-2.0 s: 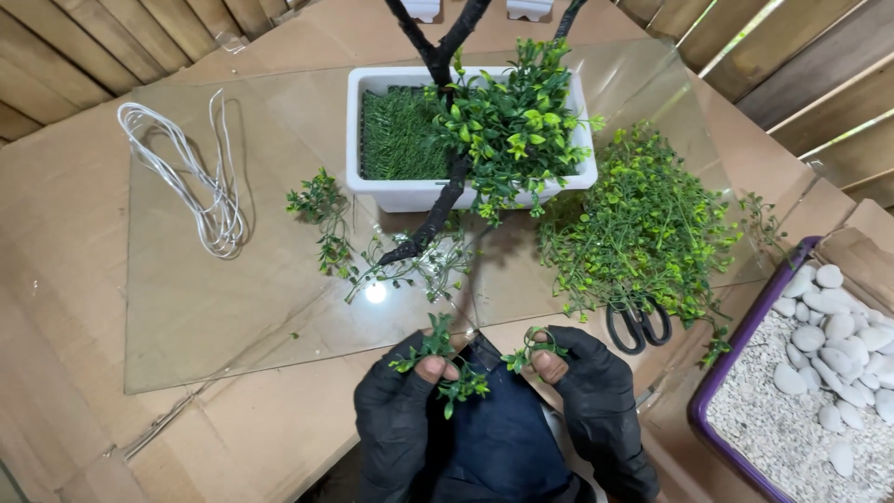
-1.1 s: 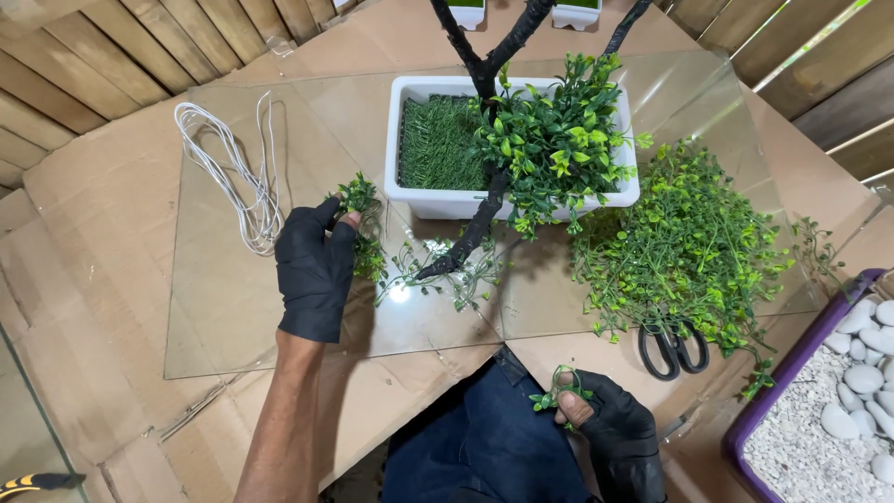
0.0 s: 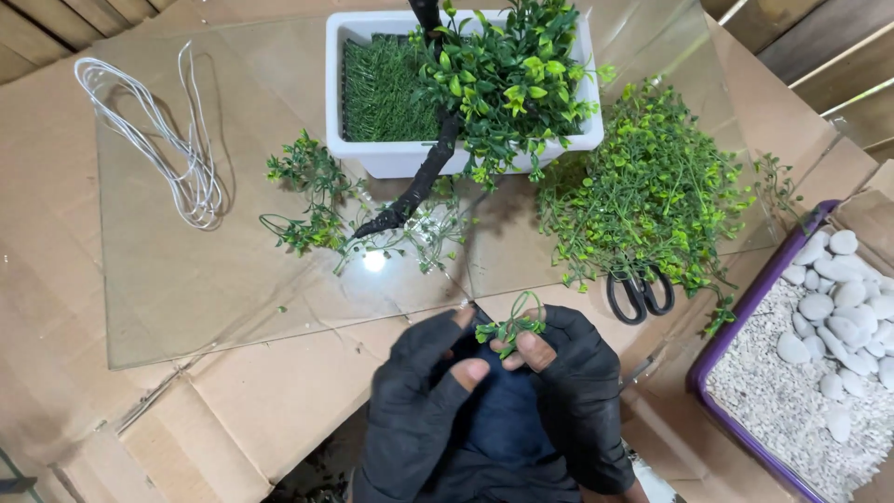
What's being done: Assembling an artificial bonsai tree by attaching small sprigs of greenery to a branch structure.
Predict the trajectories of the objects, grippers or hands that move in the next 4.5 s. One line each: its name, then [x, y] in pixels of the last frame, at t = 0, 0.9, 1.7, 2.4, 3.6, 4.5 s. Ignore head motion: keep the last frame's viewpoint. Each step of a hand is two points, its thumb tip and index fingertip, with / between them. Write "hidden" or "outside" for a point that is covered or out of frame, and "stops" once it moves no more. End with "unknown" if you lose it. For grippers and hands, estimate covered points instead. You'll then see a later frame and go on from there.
small looped green sprig: [511, 326] [296, 241] hidden hidden hidden hidden
large heap of artificial greenery: [645, 193] [645, 193] [645, 193] [645, 193] [666, 168] [666, 170]
bunch of stripped pale green stems: [416, 233] [416, 233] [437, 243] [444, 239] [452, 246] [452, 246]
left hand: [477, 363]/[461, 314] [308, 268]/[299, 248] [293, 209]/[272, 180] [300, 217]/[275, 191] [598, 239]/[596, 219] [584, 247]/[589, 224]
right hand: [520, 337]/[523, 320] [458, 321]/[464, 294] [422, 263]/[426, 246] [439, 284]/[436, 241] [626, 250]/[634, 223] [723, 206]/[723, 207]

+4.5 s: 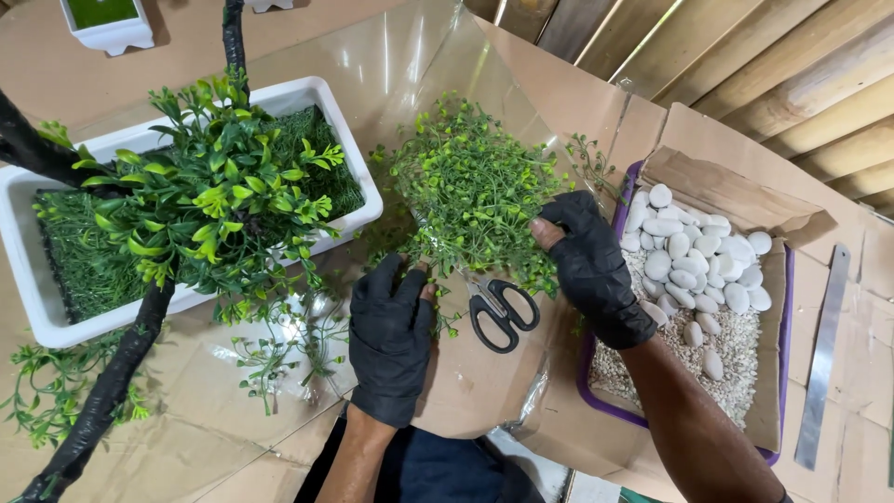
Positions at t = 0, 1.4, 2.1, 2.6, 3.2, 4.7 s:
forked sprig with lime tips: hidden hidden hidden [623, 284] [661, 240] [484, 310]
large heap of artificial greenery: [475, 193] [467, 202] [468, 207] [491, 194] stops
left hand: [430, 294]/[426, 269] [428, 296]/[416, 273] [416, 320]/[405, 294] [435, 271]/[441, 242] [510, 276]/[513, 246] [470, 281]/[464, 251]
right hand: [534, 215]/[537, 213] [508, 233]/[507, 211] [558, 276]/[550, 270] [617, 228]/[618, 216] [670, 223]/[670, 214] [586, 164]/[576, 166]

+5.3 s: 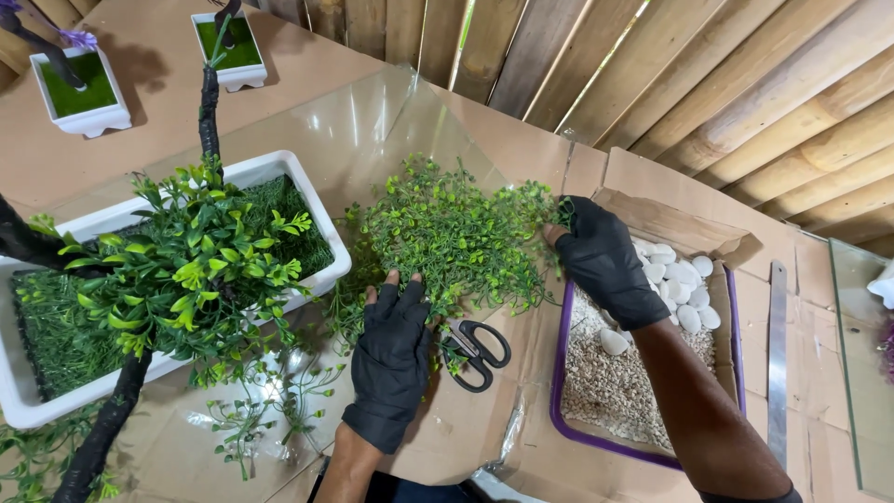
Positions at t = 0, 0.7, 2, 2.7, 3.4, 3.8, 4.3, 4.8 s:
forked sprig with lime tips: [447, 352] [436, 353] [464, 376] [384, 417] [364, 410] [409, 382] [429, 334] [386, 371]
large heap of artificial greenery: [450, 240] [436, 245] [429, 262] [425, 263] [439, 260] [450, 260] [416, 257] [423, 291]
left hand: [431, 325]/[424, 291] [430, 326]/[427, 294] [450, 371]/[444, 338] [370, 429]/[353, 389] [357, 427]/[331, 399] [397, 396]/[369, 359] [402, 335]/[389, 310] [369, 393]/[350, 365]
right hand: [548, 223]/[555, 211] [488, 227]/[492, 200] [501, 212]/[521, 157] [411, 259]/[404, 248] [458, 228]/[462, 218] [493, 213]/[491, 193] [426, 267]/[429, 232] [454, 292]/[459, 258]

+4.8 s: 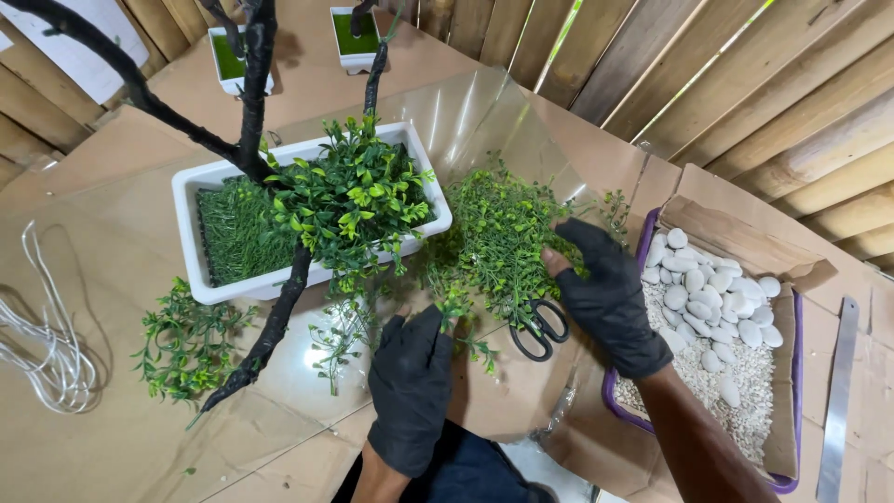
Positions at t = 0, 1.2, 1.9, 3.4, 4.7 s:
forked sprig with lime tips: [464, 324] [451, 440] [449, 438] [438, 453] [437, 436]
left hand: [446, 340]/[434, 313] [440, 463]/[442, 454] [419, 480]/[417, 434] [393, 453]/[410, 435] [431, 461]/[436, 431]
right hand: [545, 254]/[553, 225] [484, 448]/[483, 432] [484, 437]/[479, 416] [518, 437]/[491, 405] [449, 434]/[443, 427]

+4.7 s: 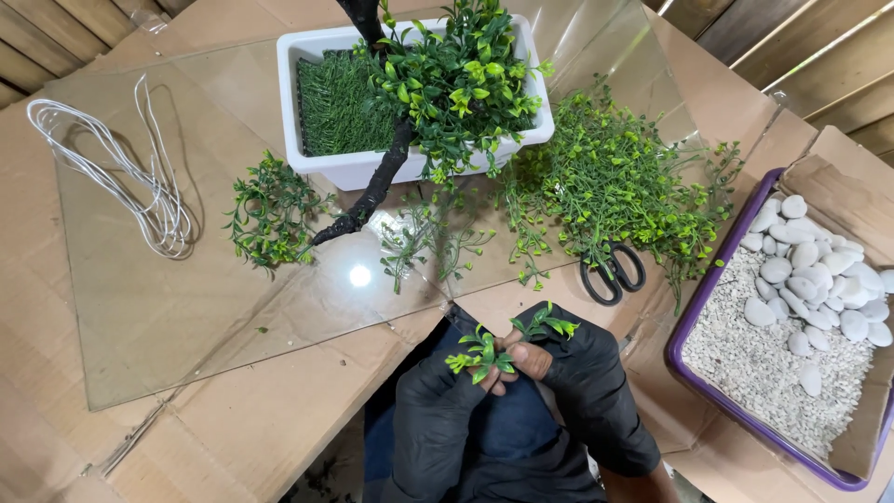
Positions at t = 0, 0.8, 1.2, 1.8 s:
forked sprig with lime tips: [503, 347] [503, 341] [495, 336] [500, 317]
left hand: [496, 366]/[502, 342] [498, 373]/[503, 376] [486, 366]/[500, 372] [487, 356]/[488, 356]
right hand: [514, 347]/[508, 341] [509, 357]/[512, 379] [505, 359]/[501, 359] [518, 341]/[530, 315]

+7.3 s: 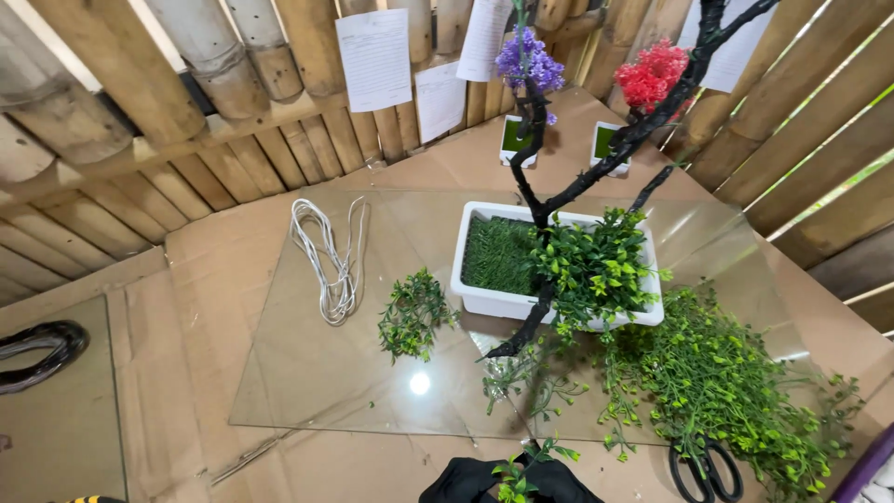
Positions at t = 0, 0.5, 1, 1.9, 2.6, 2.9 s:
forked sprig with lime tips: hidden [521, 463] [508, 447] [530, 435] [502, 417] [493, 403]

